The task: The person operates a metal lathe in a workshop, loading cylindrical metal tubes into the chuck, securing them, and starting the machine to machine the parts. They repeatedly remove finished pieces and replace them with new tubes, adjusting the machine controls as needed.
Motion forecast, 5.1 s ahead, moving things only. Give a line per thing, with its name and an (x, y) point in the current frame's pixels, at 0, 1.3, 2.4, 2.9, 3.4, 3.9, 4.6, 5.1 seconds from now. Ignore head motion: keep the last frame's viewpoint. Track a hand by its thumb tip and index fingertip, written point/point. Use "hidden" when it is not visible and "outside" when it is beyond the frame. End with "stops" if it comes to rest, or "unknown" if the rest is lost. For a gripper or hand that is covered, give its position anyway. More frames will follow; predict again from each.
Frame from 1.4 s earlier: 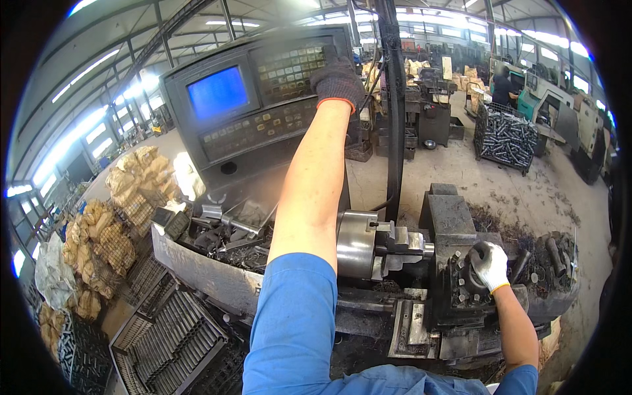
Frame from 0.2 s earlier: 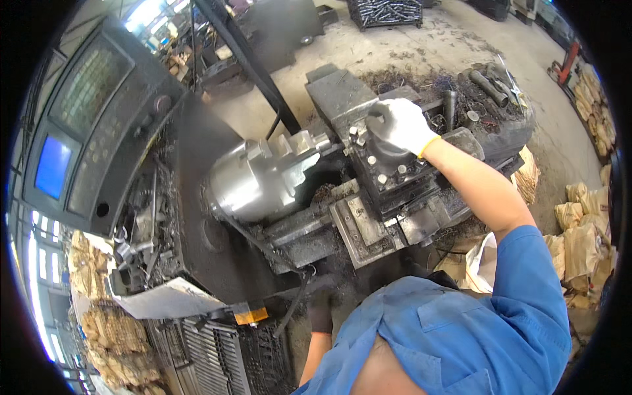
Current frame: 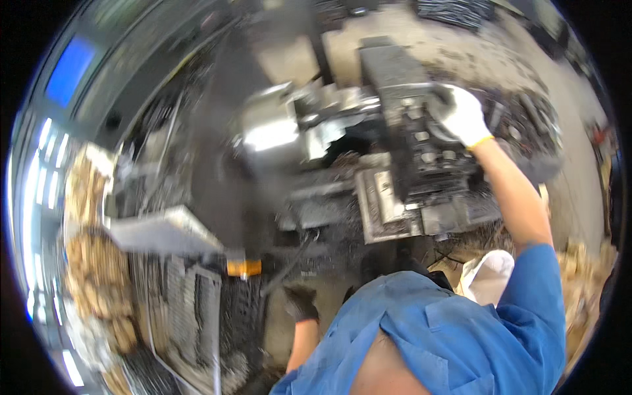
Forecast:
left hand: (283, 284)/(293, 279) (358, 258)/(359, 250) outside outside outside unknown
right hand: (429, 98)/(432, 91) (448, 149)/(454, 142) outside unknown

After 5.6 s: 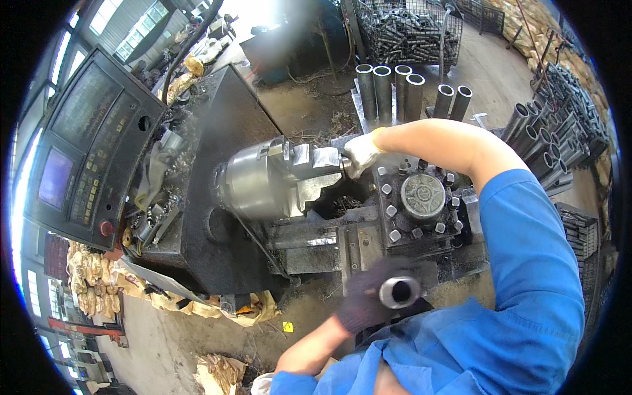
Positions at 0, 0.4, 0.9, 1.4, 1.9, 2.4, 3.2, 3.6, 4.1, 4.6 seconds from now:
steel tube: (398, 290) (297, 223) (295, 218) (370, 257) (365, 254) (365, 254) (365, 254) (365, 254) (365, 254) (357, 239)
steel tube: (346, 162) (344, 162) (350, 161) (349, 161) (354, 162) (345, 164) (359, 160) (374, 166) (404, 157) hidden
left hand: (410, 288)/(409, 263) (327, 217)/(314, 207) (336, 216)/(322, 207) (387, 262)/(368, 242) (238, 311)/(236, 310) (268, 298)/(270, 295) (356, 174)/(349, 155) (350, 177)/(344, 157) (352, 183)/(343, 159) (378, 254)/(370, 246)
right hand: (354, 180)/(357, 170) (352, 180)/(357, 168) (357, 180)/(360, 165) (361, 173)/(368, 160) (361, 174)/(366, 159) (355, 180)/(360, 167) (365, 179)/(353, 178) (392, 167)/(389, 167) (433, 164)/(422, 153) (374, 147)/(355, 130)

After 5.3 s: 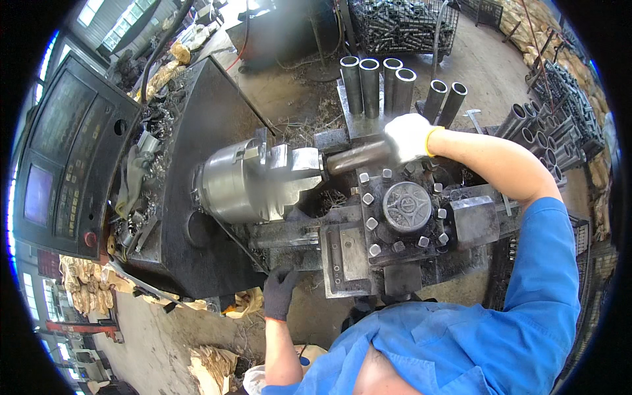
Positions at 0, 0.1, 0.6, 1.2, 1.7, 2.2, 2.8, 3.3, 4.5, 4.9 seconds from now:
steel tube: (363, 156) (359, 159) (323, 157) (332, 165) (332, 165) (332, 165) (332, 165) hidden hidden hidden
steel tube: hidden hidden (388, 151) (387, 146) (498, 133) (489, 285) (365, 355) outside outside outside
left hand: (293, 273)/(289, 271) (283, 285)/(283, 285) (217, 320)/(230, 319) (216, 316)/(216, 317) (116, 206)/(98, 198) (253, 315)/(244, 308) (341, 374)/(336, 371) outside outside outside
right hand: (399, 157)/(401, 145) (393, 165)/(395, 150) (341, 173)/(339, 168) (411, 154)/(406, 142) (483, 141)/(499, 121) (469, 307)/(480, 278) (375, 366)/(358, 350) outside outside unknown

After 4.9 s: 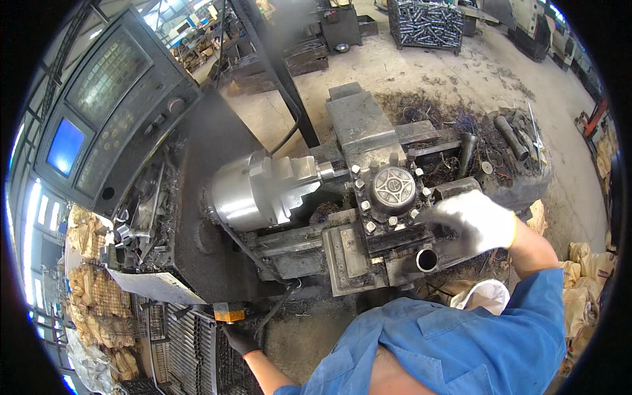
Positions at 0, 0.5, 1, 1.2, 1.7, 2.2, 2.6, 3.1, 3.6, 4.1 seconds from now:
steel tube: (327, 171) (330, 167) (332, 165) (366, 151) (515, 203) hidden hidden hidden hidden hidden
steel tube: (415, 264) (415, 264) (415, 264) (415, 264) (415, 264) (415, 264) (402, 258) (344, 166) (347, 168) (316, 167)
left hand: (226, 326)/(227, 318) (329, 189)/(321, 162) (326, 190)/(318, 165) (324, 186)/(317, 165) (319, 180)/(309, 159) (322, 182)/(309, 157) (321, 206)/(311, 183) (255, 321)/(258, 317) (230, 333)/(229, 326) (224, 330)/(234, 327)
right hand: (440, 247)/(421, 220) (338, 178)/(337, 167) (346, 181)/(353, 179) (382, 157)/(376, 151) (498, 229)/(505, 216) (494, 268)/(496, 259) (410, 267)/(401, 240) (381, 162)/(378, 153) (381, 166)/(373, 159) (315, 173)/(313, 172)

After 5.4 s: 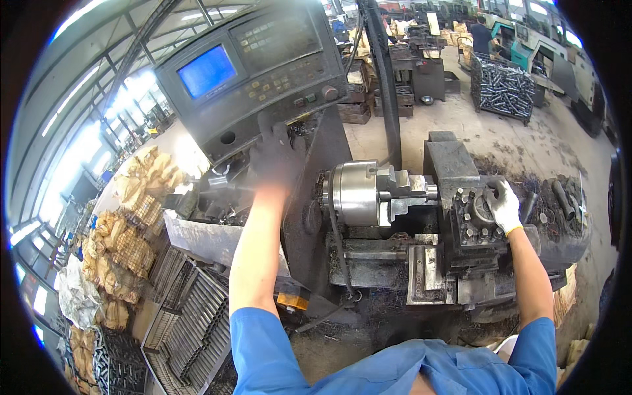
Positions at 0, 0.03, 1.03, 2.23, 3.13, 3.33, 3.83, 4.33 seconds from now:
left hand: (299, 141)/(280, 127) (296, 137)/(277, 125) (286, 99)/(266, 83) (295, 90)/(277, 74) (302, 94)/(281, 77) (304, 97)/(284, 81) (272, 101)/(254, 97) (238, 120)/(223, 124)

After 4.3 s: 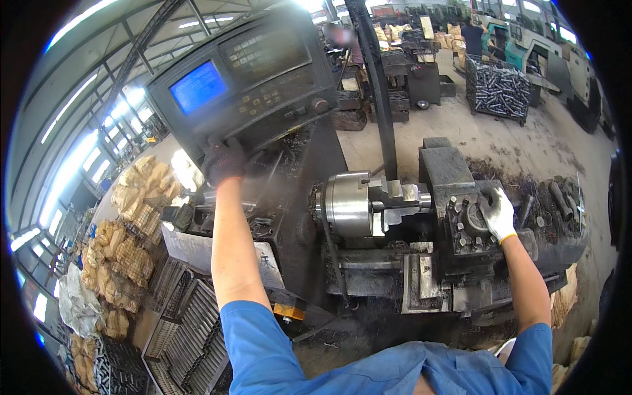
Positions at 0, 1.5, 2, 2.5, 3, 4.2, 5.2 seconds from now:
left hand: (230, 135)/(216, 138) (308, 135)/(290, 126) (306, 138)/(290, 129) (307, 141)/(289, 127) (236, 148)/(221, 149) (314, 136)/(297, 124) (369, 252)/(359, 227)
right hand: (481, 196)/(485, 191) (474, 196)/(480, 190) (471, 189)/(477, 187) (468, 188)/(474, 186) (473, 188)/(477, 184) (466, 187)/(473, 185) (464, 190)/(472, 182)

